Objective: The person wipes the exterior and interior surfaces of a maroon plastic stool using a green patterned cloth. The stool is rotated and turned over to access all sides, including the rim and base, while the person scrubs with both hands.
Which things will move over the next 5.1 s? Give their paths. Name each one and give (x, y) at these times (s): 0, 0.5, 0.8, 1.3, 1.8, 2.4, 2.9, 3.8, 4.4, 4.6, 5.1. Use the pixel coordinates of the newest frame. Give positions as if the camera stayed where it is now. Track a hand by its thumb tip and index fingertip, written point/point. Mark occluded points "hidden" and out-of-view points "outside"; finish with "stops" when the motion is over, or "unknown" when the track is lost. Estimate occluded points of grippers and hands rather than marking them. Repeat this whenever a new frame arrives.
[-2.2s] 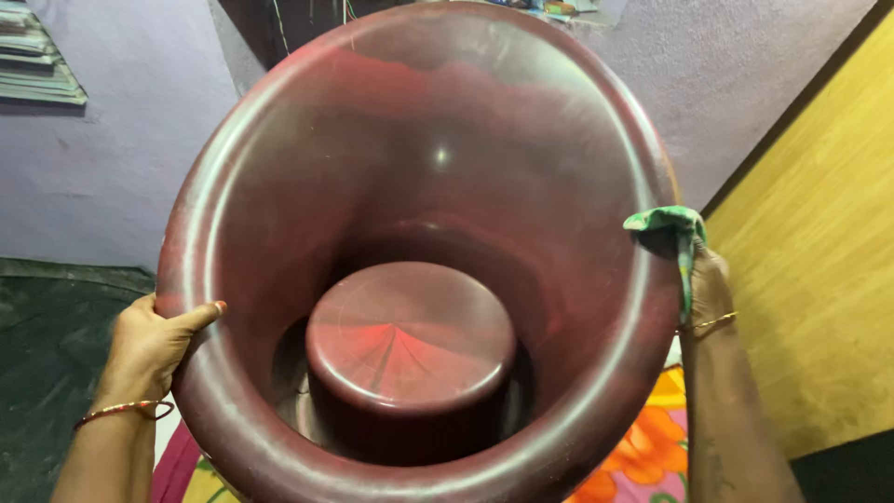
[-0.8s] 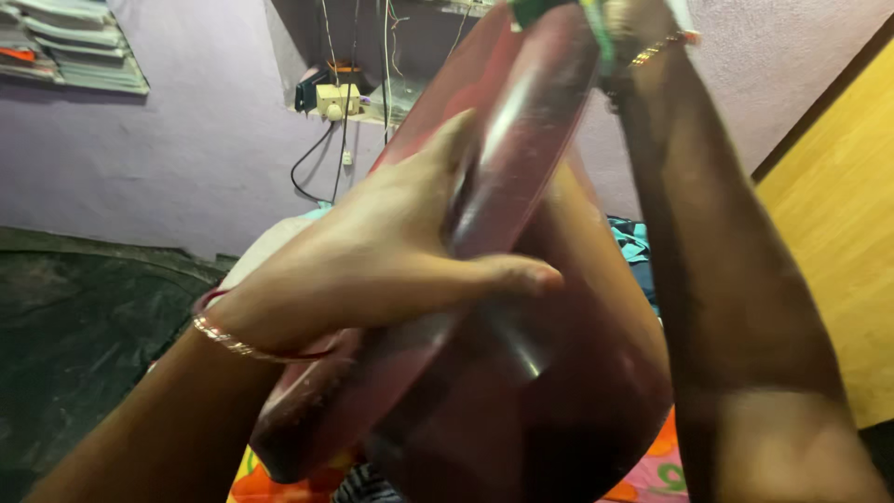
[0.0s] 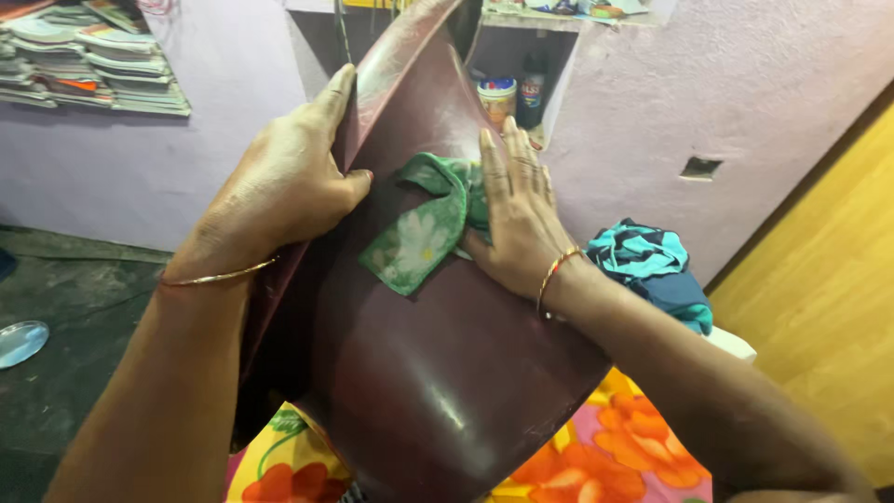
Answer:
maroon plastic stool: (419, 279) (436, 264) (407, 262) (419, 273) (411, 267) (396, 259) (391, 261) (388, 254) (379, 239) (386, 240) (405, 237)
green floral cloth: (426, 221) (429, 264) (453, 190) (411, 191) (519, 163) (465, 109) (346, 176) (482, 137) (347, 380) (395, 324) (505, 159)
left hand: (363, 177)/(341, 64) (354, 146)/(335, 102) (321, 159)/(319, 105) (291, 239)/(309, 161) (270, 169)/(289, 132) (280, 167)/(276, 129) (270, 169)/(260, 135) (258, 167)/(247, 136) (247, 166)/(243, 136) (243, 167)/(242, 138) (248, 155)/(239, 126)
right hand: (466, 237)/(487, 137) (403, 339)/(383, 250) (435, 243)/(463, 164) (393, 256)/(392, 188) (508, 200)/(512, 159) (447, 143)/(465, 93) (327, 259)/(313, 208) (480, 165)/(489, 130) (350, 469)/(299, 423) (405, 386)/(376, 331) (517, 186)/(507, 162)

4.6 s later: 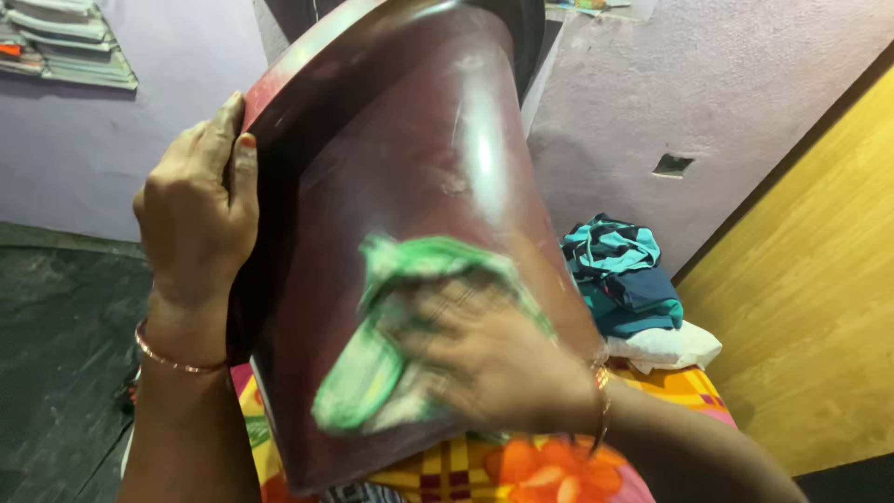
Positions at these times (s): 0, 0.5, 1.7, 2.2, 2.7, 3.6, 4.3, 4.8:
maroon plastic stool: (405, 231) (413, 223) (415, 215) (403, 230) (393, 210) (403, 218) (393, 194) (391, 192)
green floral cloth: (412, 321) (514, 141) (480, 41) (356, 96) (308, 334) (544, 176) (512, 267) (517, 232)
left hand: (240, 141)/(237, 106) (245, 128)/(234, 91) (260, 141)/(228, 91) (261, 143)/(230, 92) (248, 141)/(221, 93) (243, 136)/(208, 84) (512, 372)/(437, 232) (481, 391)/(415, 248)
right hand: (425, 389)/(391, 329) (527, 171)/(515, 144) (481, 79)/(483, 47) (302, 170)/(320, 113) (318, 445)/(298, 407) (549, 214)/(540, 184) (485, 321)/(478, 249) (543, 267)/(537, 216)

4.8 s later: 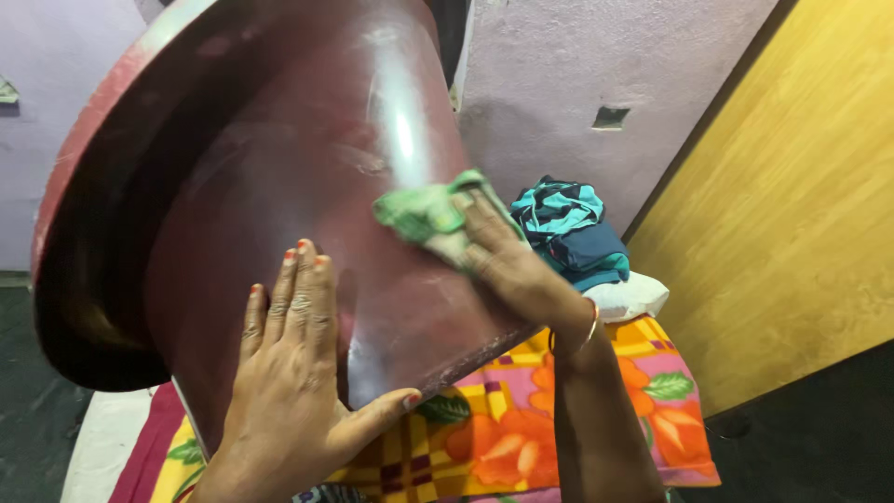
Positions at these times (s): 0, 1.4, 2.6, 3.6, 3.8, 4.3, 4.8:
maroon plastic stool: (286, 203) (279, 234) (247, 277) (284, 231) (289, 223) (318, 221) (314, 210)
green floral cloth: (440, 219) (539, 286) (401, 329) (352, 390) (445, 327) (533, 276) (516, 355)
left hand: (410, 395)/(316, 261) (401, 392)/(315, 258) (237, 408)/(312, 267) (358, 296)/(366, 261) (349, 350)/(359, 267) (399, 377)/(369, 283) (370, 377)/(337, 292)
right hand: (471, 252)/(458, 200) (555, 291)/(535, 284) (351, 360)/(356, 320) (313, 427)/(316, 385) (425, 345)/(419, 307) (550, 277)/(536, 252) (533, 316)/(508, 306)

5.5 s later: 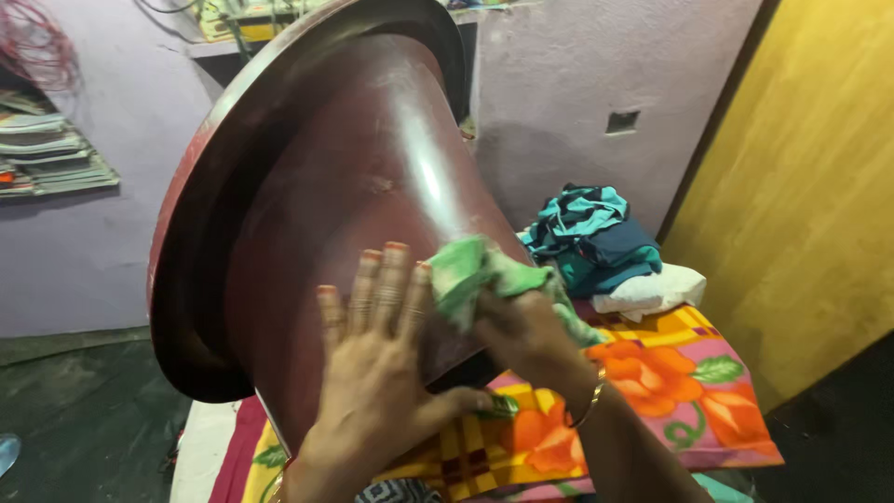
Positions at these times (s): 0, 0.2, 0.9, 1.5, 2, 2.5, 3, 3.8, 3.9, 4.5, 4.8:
maroon plastic stool: (342, 224) (348, 225) (322, 238) (319, 224) (313, 230) (401, 245) (390, 252) (362, 262) (350, 263) (347, 243) (347, 238)
green floral cloth: (496, 284) (474, 289) (494, 382) hidden hidden (634, 237) (611, 244) (570, 259) (526, 263) (369, 180) (345, 128)
left hand: (466, 384)/(399, 276) (432, 374)/(414, 282) (420, 357)/(332, 285) (368, 381)/(288, 326) (359, 382)/(284, 325) (350, 388)/(285, 324) (339, 395)/(285, 326) (400, 486)/(409, 354) (392, 477)/(410, 350) (406, 400)/(395, 281) (441, 364)/(406, 279)
right hand: (479, 321)/(465, 306) (458, 322)/(441, 277) (557, 305)/(531, 303) (619, 303)/(593, 297) (634, 307)/(609, 299) (650, 284)/(624, 274) (624, 278)/(603, 259) (570, 306)/(556, 279) (531, 313)/(519, 274) (376, 208)/(353, 189) (355, 170)/(338, 148)

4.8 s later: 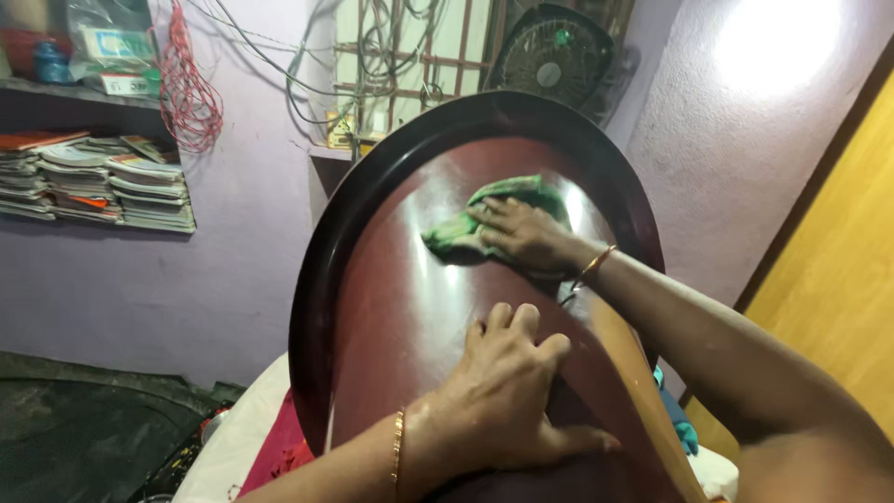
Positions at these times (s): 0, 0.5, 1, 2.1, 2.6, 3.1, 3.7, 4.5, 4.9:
maroon plastic stool: (482, 314) (496, 297) (507, 294) (494, 277) (488, 288) (482, 311) (492, 306) (506, 303) (502, 303)
green floral cloth: (489, 224) (456, 239) (462, 219) (476, 172) (595, 177) (520, 218) (494, 352) (508, 233) (507, 230)
left hand: (603, 459)/(547, 365) (578, 479)/(620, 402) (578, 469)/(615, 410) (527, 268)/(474, 215) (513, 265)/(472, 217) (504, 239)/(439, 209) (415, 199)/(425, 204) (490, 245)/(483, 224) (485, 270)/(484, 228)
right hand: (488, 259)/(473, 238) (446, 271)/(422, 253) (447, 225)/(431, 207) (479, 195)/(471, 174) (588, 191)/(589, 183) (531, 229)/(527, 202) (489, 380)/(466, 348) (503, 223)/(489, 200) (494, 227)/(493, 195)

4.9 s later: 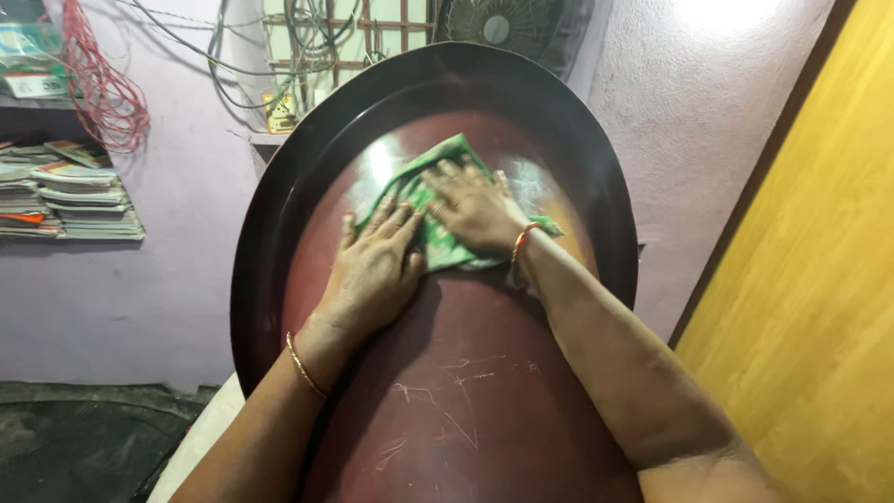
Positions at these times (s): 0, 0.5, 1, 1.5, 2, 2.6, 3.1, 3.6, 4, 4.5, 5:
maroon plastic stool: (440, 286) (448, 286) (441, 286) (449, 299) (442, 319) (443, 330) (439, 323) (436, 327) (423, 318) (433, 278) (432, 254)
green floral cloth: (440, 210) (408, 285) (408, 224) (419, 331) (381, 290) (402, 327) (350, 411) (361, 500) (421, 345) (460, 256) (448, 181)
left hand: (415, 255)/(414, 210) (376, 273)/(356, 294) (410, 254)/(401, 211) (432, 399)/(406, 317) (422, 428)/(368, 324) (379, 359)/(354, 355) (391, 208)/(402, 221) (411, 222)/(412, 211) (391, 236)/(405, 211) (441, 289)/(396, 213) (438, 316)/(397, 215)
right hand: (427, 207)/(427, 173) (392, 291)/(373, 248) (416, 237)/(419, 190) (435, 341)/(424, 281) (392, 283)/(386, 242) (408, 341)/(407, 276) (364, 421)/(328, 390) outside (457, 376)/(421, 306) (464, 277)/(457, 223) (434, 206)/(437, 161)

